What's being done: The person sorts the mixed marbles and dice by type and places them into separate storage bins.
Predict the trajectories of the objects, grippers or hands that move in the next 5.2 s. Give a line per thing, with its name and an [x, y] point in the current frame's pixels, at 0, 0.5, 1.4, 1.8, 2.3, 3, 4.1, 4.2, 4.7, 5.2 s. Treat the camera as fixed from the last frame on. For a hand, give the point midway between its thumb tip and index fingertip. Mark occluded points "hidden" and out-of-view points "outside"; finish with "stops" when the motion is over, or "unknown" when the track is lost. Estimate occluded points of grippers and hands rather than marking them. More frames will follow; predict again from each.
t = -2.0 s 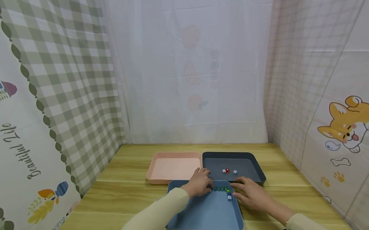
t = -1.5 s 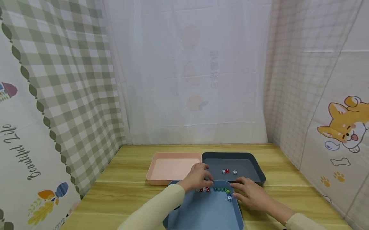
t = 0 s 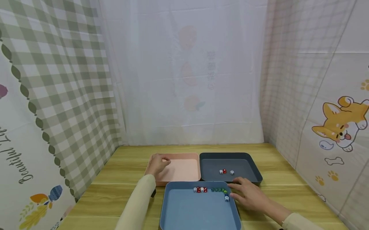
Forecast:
clear green glass marble: [213, 190] [213, 190] [213, 190] [213, 190] [213, 190] hidden [213, 190] [213, 190] [211, 182] [200, 168]
left hand: [173, 162] [173, 160] [186, 158] [197, 161] [211, 173] [218, 190] [217, 194] [217, 193] [215, 185] [204, 170]

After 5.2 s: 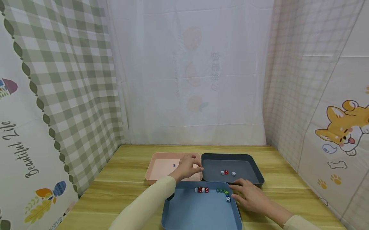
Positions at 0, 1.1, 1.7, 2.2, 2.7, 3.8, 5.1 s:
clear green glass marble: [202, 168] [174, 159] [171, 162] [173, 164] [177, 163] stops
left hand: [206, 171] [178, 160] [175, 164] [175, 162] [178, 160] [200, 162] [222, 189]

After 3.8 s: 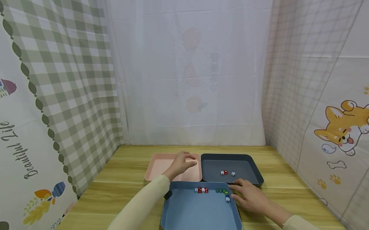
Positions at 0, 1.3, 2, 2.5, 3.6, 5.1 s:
clear green glass marble: [217, 191] [217, 191] [218, 191] [218, 191] [212, 181] [182, 162]
left hand: [200, 163] [222, 190] [221, 193] [222, 194] [216, 184] [185, 164]

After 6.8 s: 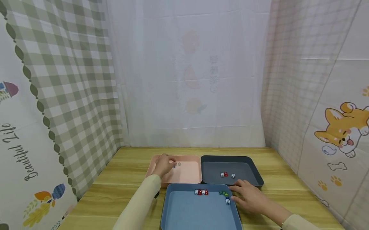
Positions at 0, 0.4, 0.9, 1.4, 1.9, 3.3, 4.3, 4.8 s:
clear green glass marble: [221, 192] [221, 192] [221, 192] [221, 192] [221, 192] [221, 193] [220, 188] [214, 178]
left hand: [180, 164] [182, 163] [192, 165] [206, 169] [221, 180] [225, 196] [224, 190] [218, 182]

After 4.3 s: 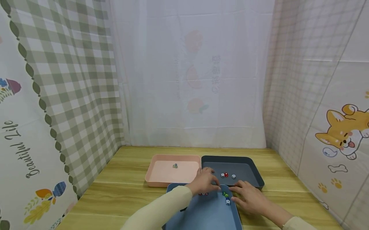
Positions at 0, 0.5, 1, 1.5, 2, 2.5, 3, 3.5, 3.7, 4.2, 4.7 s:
clear green glass marble: [220, 188] [214, 178] [208, 173] [196, 165] [184, 159] [176, 161] [175, 162] [175, 163] hidden hidden hidden
left hand: [224, 190] [218, 182] [212, 176] [200, 168] [188, 161] [179, 162] [179, 163] [178, 163] [179, 163] [182, 165] [178, 169]

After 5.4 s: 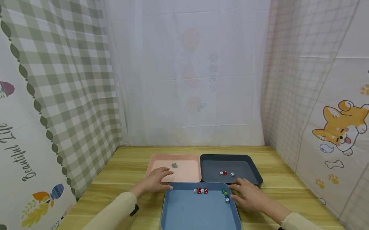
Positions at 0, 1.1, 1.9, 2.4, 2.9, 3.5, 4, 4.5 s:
white die with dark pips: [227, 200] [227, 200] [227, 200] [227, 200] [227, 200] [225, 201] [223, 199] [229, 180]
left hand: [176, 182] [170, 197] stops
right hand: [232, 194] [233, 194] [233, 194] [233, 194] [231, 202] [229, 205] [227, 202] [234, 183]

